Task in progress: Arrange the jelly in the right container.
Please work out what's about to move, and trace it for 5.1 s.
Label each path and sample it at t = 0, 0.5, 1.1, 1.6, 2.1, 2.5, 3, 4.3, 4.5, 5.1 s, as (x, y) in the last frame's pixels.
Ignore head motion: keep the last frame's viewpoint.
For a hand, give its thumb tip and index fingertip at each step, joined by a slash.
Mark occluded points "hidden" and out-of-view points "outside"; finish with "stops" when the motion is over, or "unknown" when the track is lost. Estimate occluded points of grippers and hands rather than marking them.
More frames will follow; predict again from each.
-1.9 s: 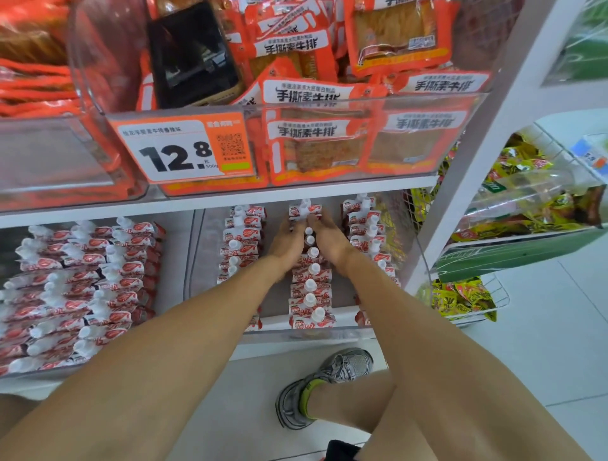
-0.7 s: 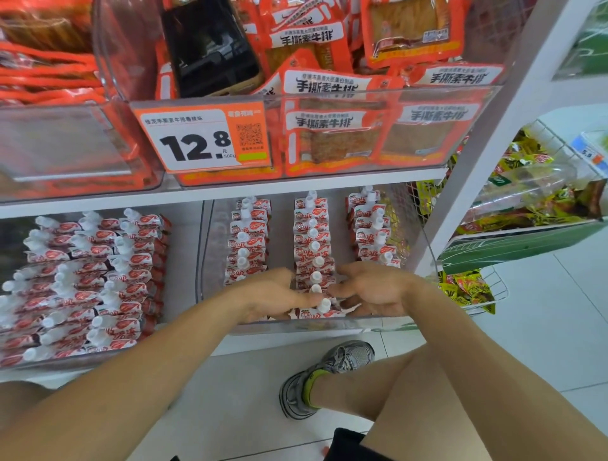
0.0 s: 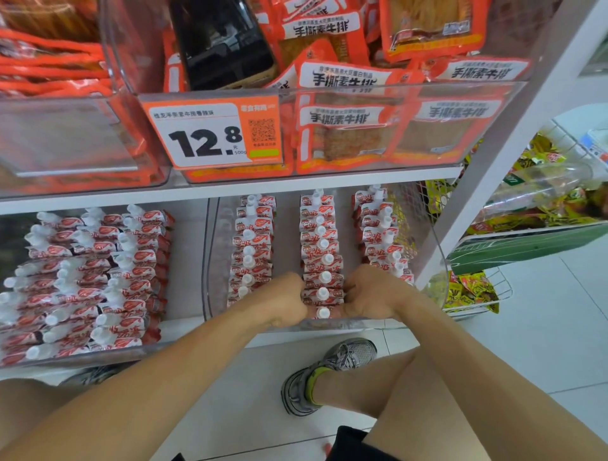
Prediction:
row of red jelly pouches: (321, 255) (321, 254) (321, 256) (320, 257) (313, 233) stops
row of red jelly pouches: (252, 252) (252, 252) (252, 252) (252, 252) (252, 252) (254, 257) (252, 260) (242, 260) (246, 245) (246, 245)
left hand: (307, 310)/(301, 311) (319, 260)/(319, 258) (304, 222)/(310, 235) (307, 206)/(313, 212) (215, 261)/(197, 223) (217, 271)/(209, 235) (214, 275)/(207, 234) (214, 274)/(201, 238) (212, 277)/(199, 243) (262, 359)/(290, 336)
right hand: (321, 317)/(335, 312) (330, 267)/(320, 264) (328, 217)/(321, 225) (328, 207)/(331, 197) (290, 219)/(277, 211) (256, 208)/(258, 204) (260, 208)/(264, 201) (245, 247)/(237, 270) (259, 270)/(253, 262) (345, 316)/(343, 313)

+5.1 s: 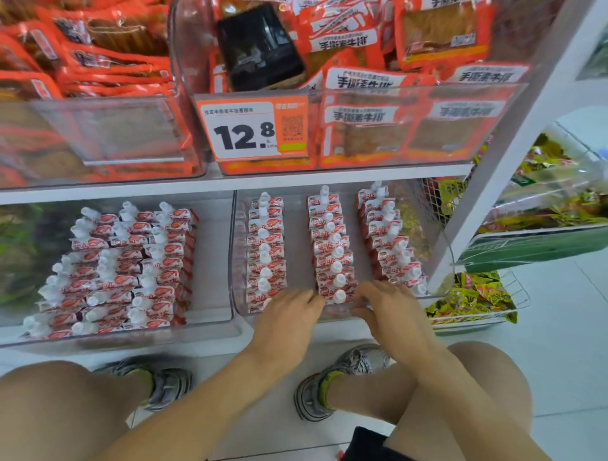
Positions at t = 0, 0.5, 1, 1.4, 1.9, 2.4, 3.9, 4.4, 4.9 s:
clear plastic bin: (337, 255) (346, 234) (347, 235) (338, 237) stops
row of red jelly pouches: (166, 266) (166, 266) (166, 266) (166, 266) (166, 266) (174, 265) (200, 266) (218, 267) (184, 264)
left hand: (280, 346)/(307, 325) (303, 286)/(316, 282) (315, 296)/(322, 282) (146, 336)/(143, 310) (119, 329)/(116, 335) (130, 308)/(127, 270) (123, 288)/(122, 280) (124, 285)/(122, 281) (173, 270)/(169, 261)
right hand: (360, 310)/(358, 306) (356, 278)/(361, 271) (360, 281)/(366, 271) (230, 319)/(225, 308) (208, 342)/(192, 325) (153, 309)/(142, 264) (162, 240)/(158, 208) (186, 242)/(185, 224) (218, 258)/(209, 228)

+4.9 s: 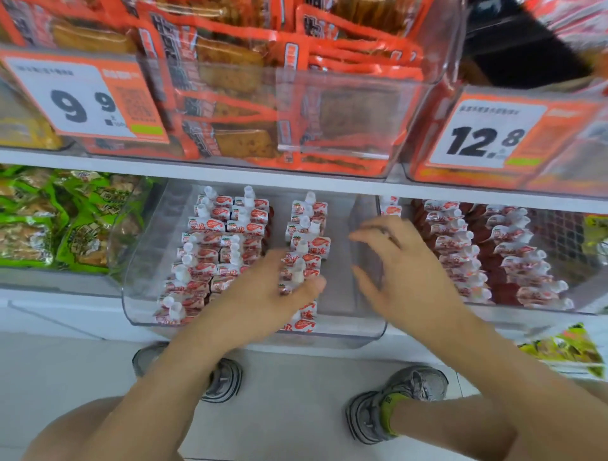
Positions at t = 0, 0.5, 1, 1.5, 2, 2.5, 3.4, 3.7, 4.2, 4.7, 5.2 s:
row of red jelly pouches: (303, 264) (313, 264) (339, 268) (337, 268) (342, 268) (343, 268) (359, 265) (361, 265) (323, 269) stops
row of red jelly pouches: (239, 249) (239, 249) (239, 249) (239, 249) (239, 249) (239, 249) (239, 249) (239, 249) (242, 260) (248, 260) (258, 261)
left hand: (324, 277)/(316, 265) (336, 283)/(299, 254) (359, 316)/(336, 255) (336, 224)/(288, 212) (361, 207)/(332, 199) (345, 214)/(317, 202) (369, 306)/(345, 318) (362, 310)/(338, 304) (224, 337)/(232, 290) (239, 319)/(241, 286) (258, 323)/(256, 275)
right hand: (358, 268)/(353, 233) (371, 323)/(389, 279) (373, 324)/(391, 281) (372, 323)/(390, 280) (371, 324)/(382, 289) (374, 323)/(382, 290) (374, 324)/(382, 288) (372, 323)/(381, 287) (265, 284)/(257, 244) (255, 290)/(235, 262) (261, 225)/(255, 203)

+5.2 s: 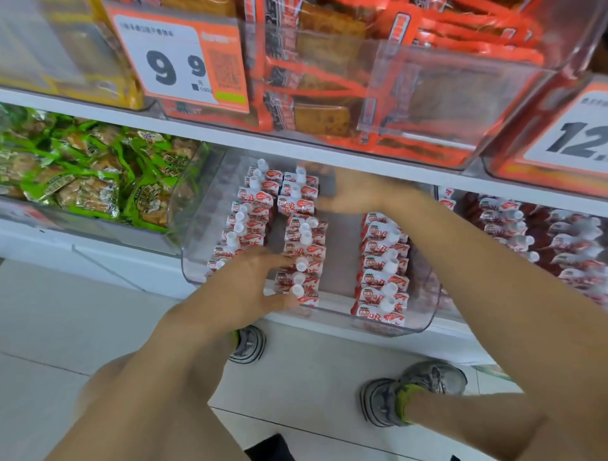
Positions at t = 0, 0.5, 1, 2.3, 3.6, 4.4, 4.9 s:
row of red jelly pouches: (301, 240) (303, 236) (307, 234) (318, 243) (314, 242) (308, 236) (303, 228)
left hand: (303, 299)/(304, 253) (311, 300)/(313, 253) (315, 296)/(317, 251) (316, 201)/(318, 206) (319, 191)/(315, 180) (317, 228)/(322, 220) (310, 275)/(316, 258)
right hand: (310, 204)/(306, 182) (314, 194)/(301, 180) (302, 198)/(304, 191) (326, 214)/(326, 220) (336, 195)/(334, 182) (320, 224)/(315, 222) (310, 288)/(302, 269)

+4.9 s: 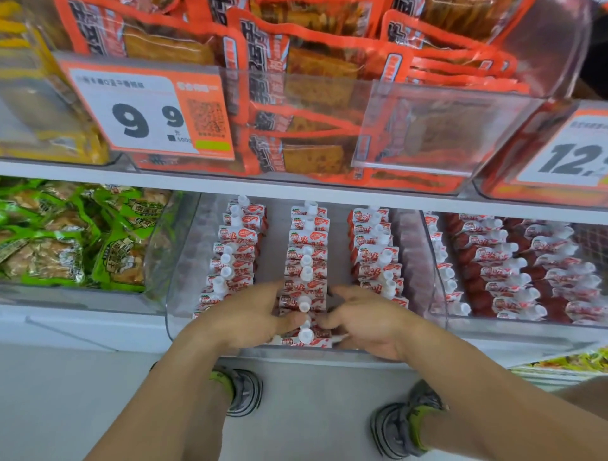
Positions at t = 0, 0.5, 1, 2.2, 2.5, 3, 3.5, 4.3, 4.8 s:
left hand: (312, 317)/(315, 296) (310, 317)/(315, 301) (298, 261)/(302, 264) (296, 217)/(304, 215) (297, 278)/(277, 304) (304, 312)/(305, 309) (297, 304)/(291, 310) (191, 307)/(190, 265) (191, 308)/(189, 266)
right hand: (314, 330)/(303, 311) (309, 337)/(299, 327) (317, 266)/(310, 259) (322, 219)/(326, 207) (322, 275)/(311, 250) (319, 330)/(300, 291) (330, 307)/(321, 290) (250, 211)/(254, 213) (227, 239)/(247, 240)

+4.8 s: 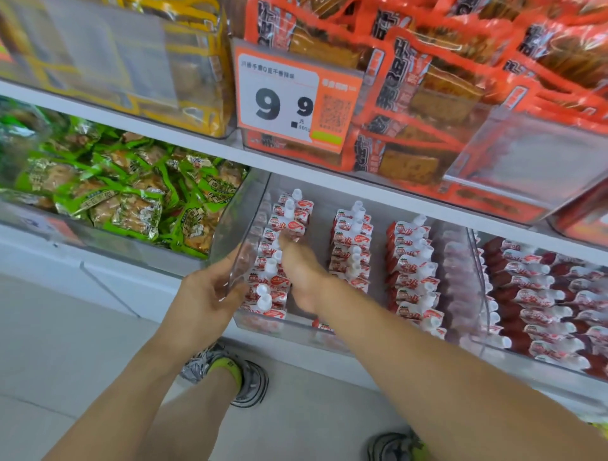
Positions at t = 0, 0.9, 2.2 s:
clear plastic bin: (353, 278) (353, 278) (358, 263)
row of red jelly pouches: (275, 257) (290, 240) (290, 240)
left hand: (246, 283)/(254, 243) (306, 297)/(313, 275) (320, 306)/(318, 299)
right hand: (282, 228)/(294, 235) (364, 318)/(360, 300) (383, 332)/(375, 313)

